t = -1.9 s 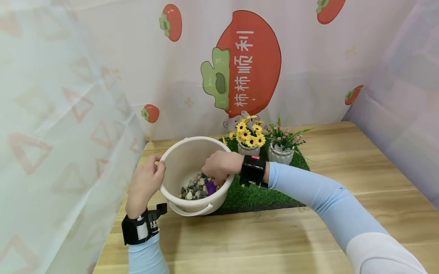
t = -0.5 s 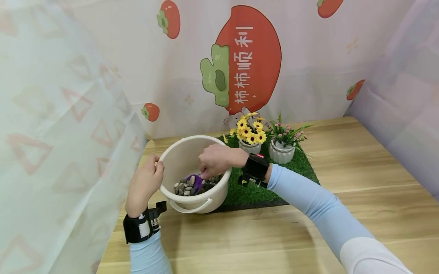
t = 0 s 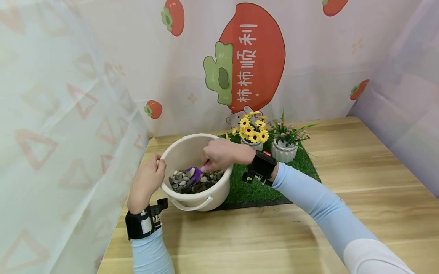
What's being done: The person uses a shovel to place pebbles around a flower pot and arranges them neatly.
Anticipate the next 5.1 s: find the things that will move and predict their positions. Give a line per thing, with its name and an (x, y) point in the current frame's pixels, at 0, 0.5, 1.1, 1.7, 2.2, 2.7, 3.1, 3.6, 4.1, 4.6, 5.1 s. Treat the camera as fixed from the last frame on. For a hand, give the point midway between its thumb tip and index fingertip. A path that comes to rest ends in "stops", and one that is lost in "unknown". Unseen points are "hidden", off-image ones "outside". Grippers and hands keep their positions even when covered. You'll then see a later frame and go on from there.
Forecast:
small purple shovel: (195, 174) (195, 163) (202, 156) (211, 145) (217, 140) (225, 137) (230, 136) (237, 135) (242, 136) (246, 141) (248, 149)
scoop of pebbles: (182, 178) (183, 164) (192, 156) (200, 145) (206, 138) (213, 135) (219, 132) (226, 131) (232, 132) (235, 135) (238, 143)
right hand: (202, 171) (206, 162) (214, 155) (224, 146) (229, 140) (234, 139) (244, 138) (250, 138) (254, 140) (254, 144) (253, 151)

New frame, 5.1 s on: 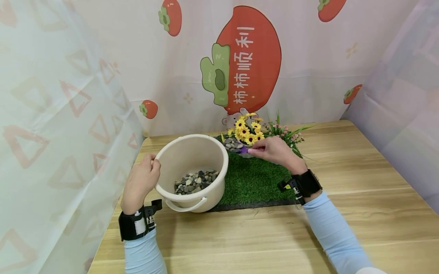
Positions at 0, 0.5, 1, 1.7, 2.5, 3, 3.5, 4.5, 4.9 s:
small purple shovel: (243, 150) (242, 154) (242, 157) (242, 159) (245, 161) (246, 160) (249, 158) (253, 161) (258, 156)
scoop of pebbles: (233, 145) (234, 149) (235, 150) (240, 153) (243, 153) (244, 161) stops
right hand: (248, 153) (247, 158) (246, 160) (253, 164) (255, 166) (259, 166) (265, 166) (266, 164) (271, 157)

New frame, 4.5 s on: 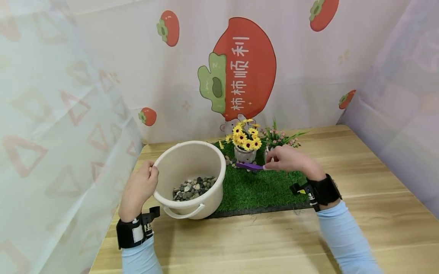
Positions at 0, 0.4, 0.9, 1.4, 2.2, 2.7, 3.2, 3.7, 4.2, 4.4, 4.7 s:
small purple shovel: (250, 166) (255, 160) (254, 151) (236, 146) (207, 171) (207, 180) (203, 189) (201, 190) stops
right hand: (263, 168) (268, 161) (268, 151) (252, 146) (218, 167) (213, 173) (206, 180) (204, 185) (203, 186) (202, 184) (201, 183)

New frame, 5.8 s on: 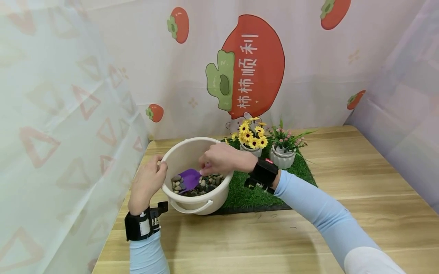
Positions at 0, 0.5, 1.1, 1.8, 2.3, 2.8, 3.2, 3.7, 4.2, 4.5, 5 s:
small purple shovel: (190, 179) (193, 165) (204, 156) (239, 141) (259, 142) (271, 154) (277, 155) (280, 150) (282, 148) (282, 149) (279, 152)
scoop of pebbles: (177, 183) (180, 170) (191, 161) (226, 143) (245, 143) (257, 154) (262, 156) (260, 160) stops
right hand: (198, 173) (205, 163) (219, 155) (258, 144) (277, 146) (286, 157) (292, 159) (294, 155) stops

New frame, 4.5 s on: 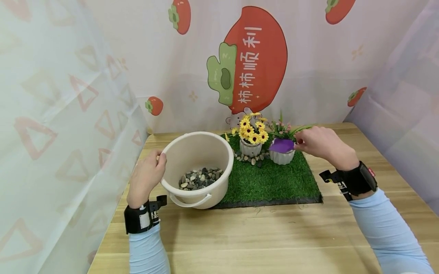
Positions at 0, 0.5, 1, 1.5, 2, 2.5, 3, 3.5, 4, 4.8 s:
small purple shovel: (283, 145) (280, 148) (276, 141) (260, 138) (231, 145) (214, 140) (208, 152) (209, 156) (207, 159) (206, 170)
right hand: (297, 151) (297, 151) (293, 144) (279, 140) (251, 145) (228, 139) (219, 149) (219, 152) (217, 151) (213, 161)

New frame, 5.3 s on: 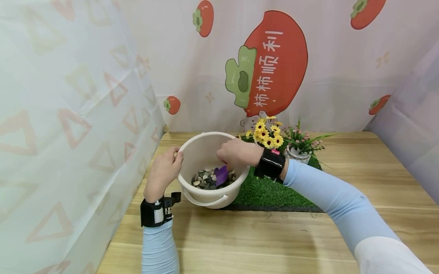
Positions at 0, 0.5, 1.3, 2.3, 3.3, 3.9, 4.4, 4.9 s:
small purple shovel: (222, 175) (216, 175) (206, 175) (202, 165) (208, 157) (224, 150) (244, 147) (262, 148)
scoop of pebbles: hidden (203, 178) (195, 178) (190, 167) (197, 157) (211, 150) (231, 146) (248, 145)
right hand: (225, 165) (220, 168) (214, 171) (215, 161) (222, 156) (238, 151) (261, 149) (282, 151)

